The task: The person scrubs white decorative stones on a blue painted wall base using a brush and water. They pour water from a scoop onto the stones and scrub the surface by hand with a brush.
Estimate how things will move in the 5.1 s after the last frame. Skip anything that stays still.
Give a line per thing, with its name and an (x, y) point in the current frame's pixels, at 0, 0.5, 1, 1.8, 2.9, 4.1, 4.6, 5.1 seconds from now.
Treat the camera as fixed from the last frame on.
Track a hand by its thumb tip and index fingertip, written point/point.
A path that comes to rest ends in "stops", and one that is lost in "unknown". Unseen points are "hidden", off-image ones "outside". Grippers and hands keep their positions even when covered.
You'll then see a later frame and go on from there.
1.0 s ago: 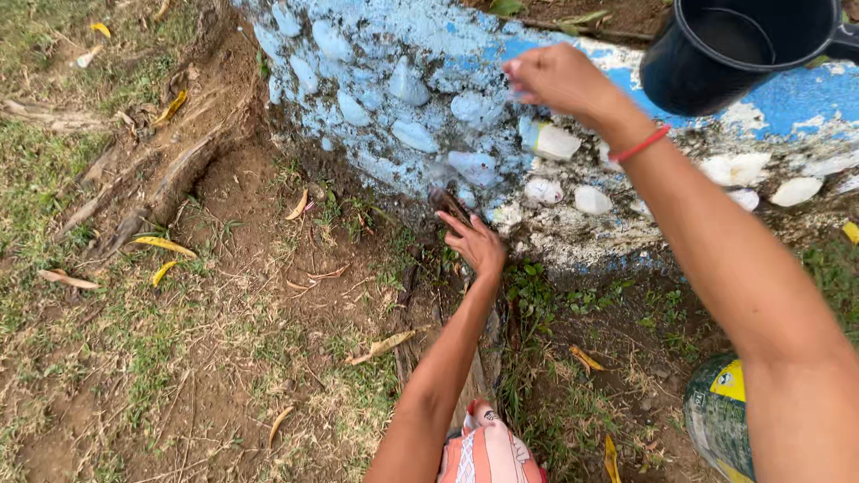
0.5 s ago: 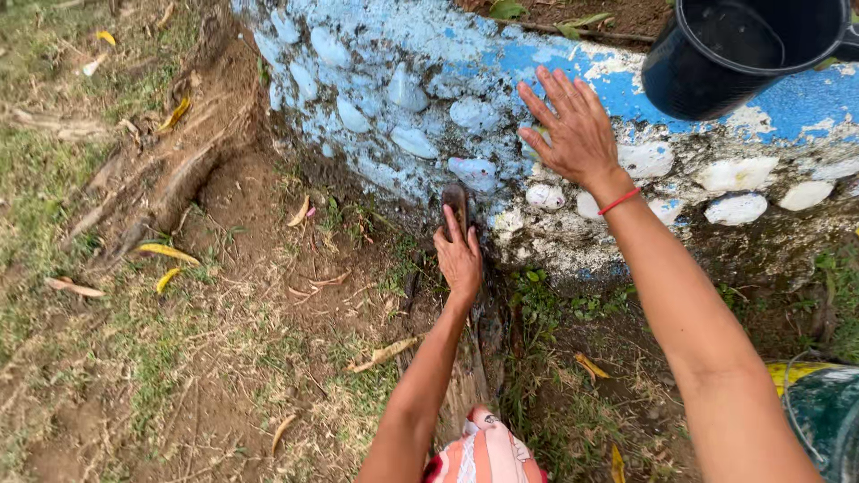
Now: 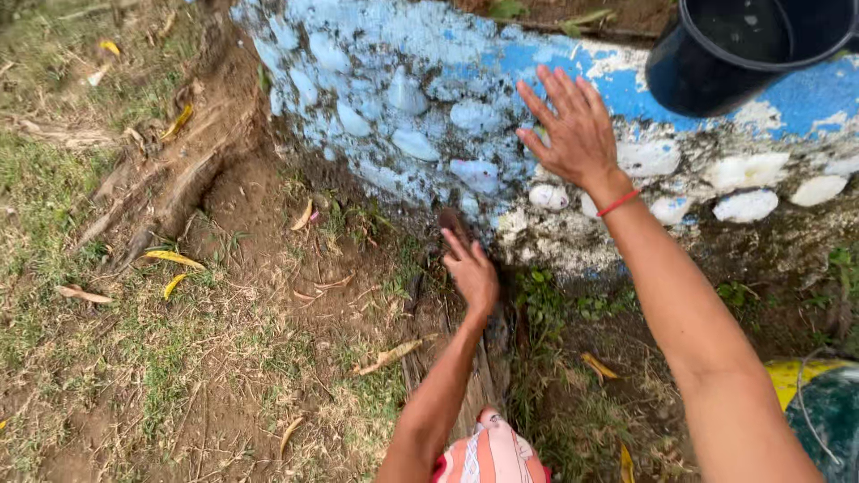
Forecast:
dark wooden scrub brush: (455, 232) (492, 250) (482, 257) (456, 238) (480, 249) (508, 257) (461, 252) (447, 207)
left hand: (480, 247)/(448, 234) (492, 259)/(462, 240) (502, 277)/(480, 252) (479, 255)/(449, 235) (487, 263)/(456, 249) (480, 268)/(520, 255) (434, 261)/(473, 249) (446, 198)/(431, 176)
right hand: (518, 130)/(518, 81) (517, 129)/(517, 81) (518, 128)/(519, 81) (518, 128)/(518, 80) (522, 118)/(522, 73) (519, 119)/(519, 74) (522, 122)/(518, 77) (716, 2)/(729, 15)

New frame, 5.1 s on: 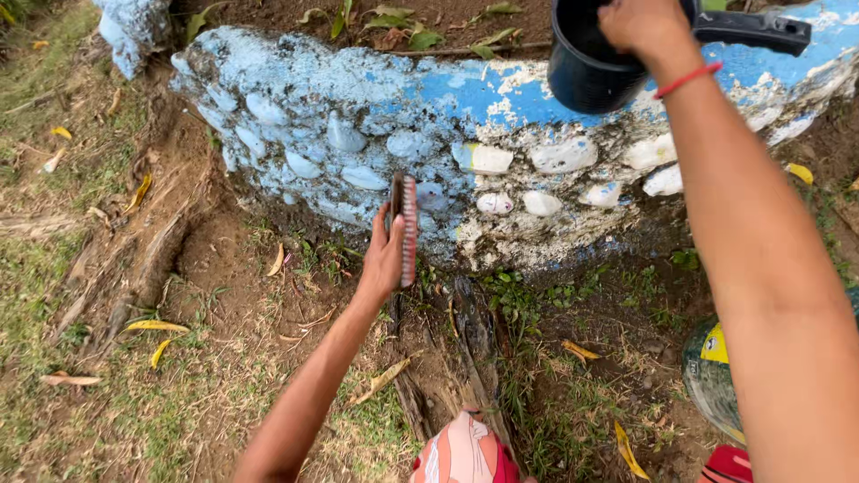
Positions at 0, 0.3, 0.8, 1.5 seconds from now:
dark wooden scrub brush: (403, 229) (441, 221) (441, 199) (451, 208)
left hand: (398, 222)/(383, 204) (435, 201)/(419, 184) (454, 189)/(423, 164) (460, 181)/(467, 189)
right hand: (595, 8)/(610, 16) (562, 10)/(557, 37) unknown

